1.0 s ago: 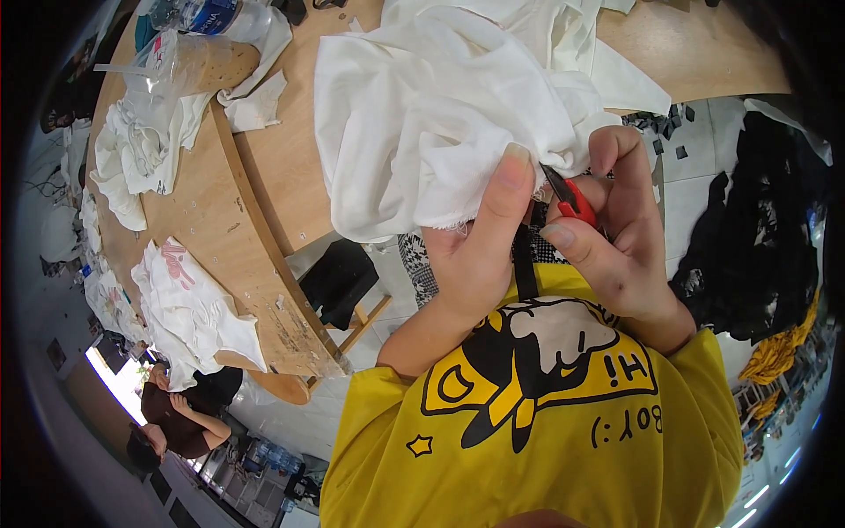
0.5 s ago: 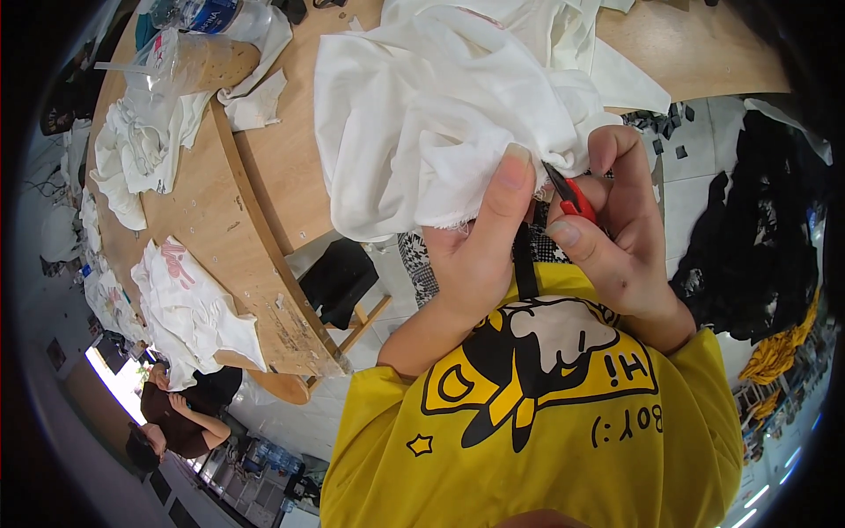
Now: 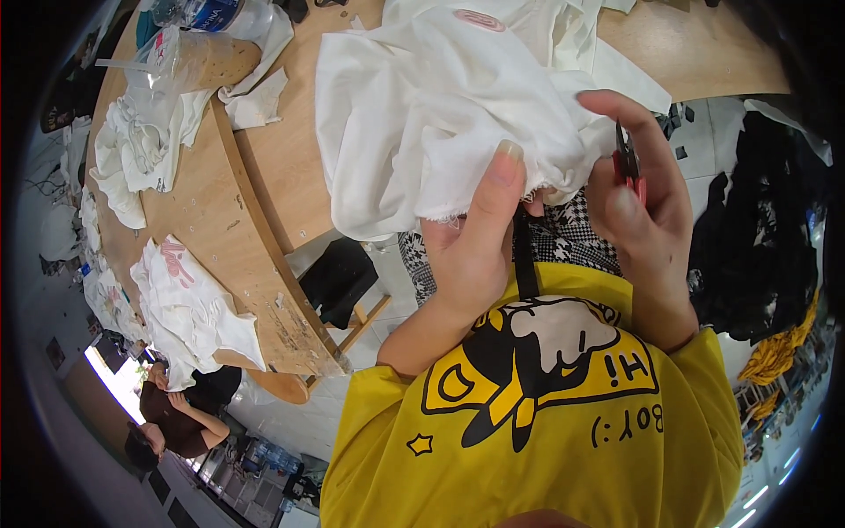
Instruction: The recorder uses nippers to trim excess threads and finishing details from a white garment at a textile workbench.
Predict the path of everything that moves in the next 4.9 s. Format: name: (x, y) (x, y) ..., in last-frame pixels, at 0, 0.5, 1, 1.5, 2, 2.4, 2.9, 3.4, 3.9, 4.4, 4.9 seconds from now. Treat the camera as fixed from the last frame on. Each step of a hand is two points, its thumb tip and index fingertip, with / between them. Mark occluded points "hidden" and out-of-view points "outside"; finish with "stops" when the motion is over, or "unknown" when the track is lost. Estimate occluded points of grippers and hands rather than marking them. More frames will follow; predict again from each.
red-handled thread nippers: (630, 169) (640, 129) (602, 185) (567, 203) (567, 203) (570, 208) (579, 205) (611, 200) (635, 183) (668, 159) (627, 133)
left hand: (503, 150)/(511, 129) (501, 150)/(518, 130) (467, 132)/(511, 105) (462, 143)/(524, 106) (474, 139)/(531, 115) (480, 139)/(523, 101) (486, 156)/(503, 109) (459, 159)/(510, 104) (535, 170)/(519, 147) (516, 174)/(526, 136) (493, 156)/(509, 104)
right hand: (612, 226)/(598, 116) (596, 121)/(588, 126) (615, 195)/(609, 158) (591, 203)/(598, 192) (592, 204)/(599, 181) (599, 213)/(606, 194) (611, 204)/(618, 198) (620, 209)/(622, 183) (572, 178)/(586, 183) (612, 150)/(607, 161) (584, 136)/(588, 129)

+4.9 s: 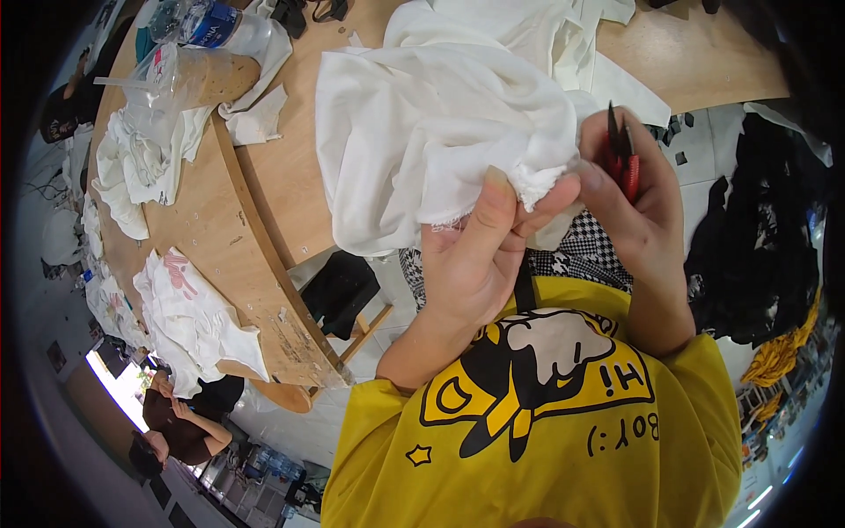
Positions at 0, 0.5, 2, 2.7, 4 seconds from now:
red-handled thread nippers: (623, 158) (600, 227) (575, 212) (569, 218) (664, 178)
left hand: (489, 186)/(506, 130) (511, 176)/(522, 135) (521, 192)/(530, 154) (507, 192)/(512, 151) (497, 195)/(505, 159)
right hand: (581, 163)/(585, 155) (574, 251)/(601, 203) (574, 233)/(581, 206) (574, 246)/(580, 216) (607, 165)/(613, 173)

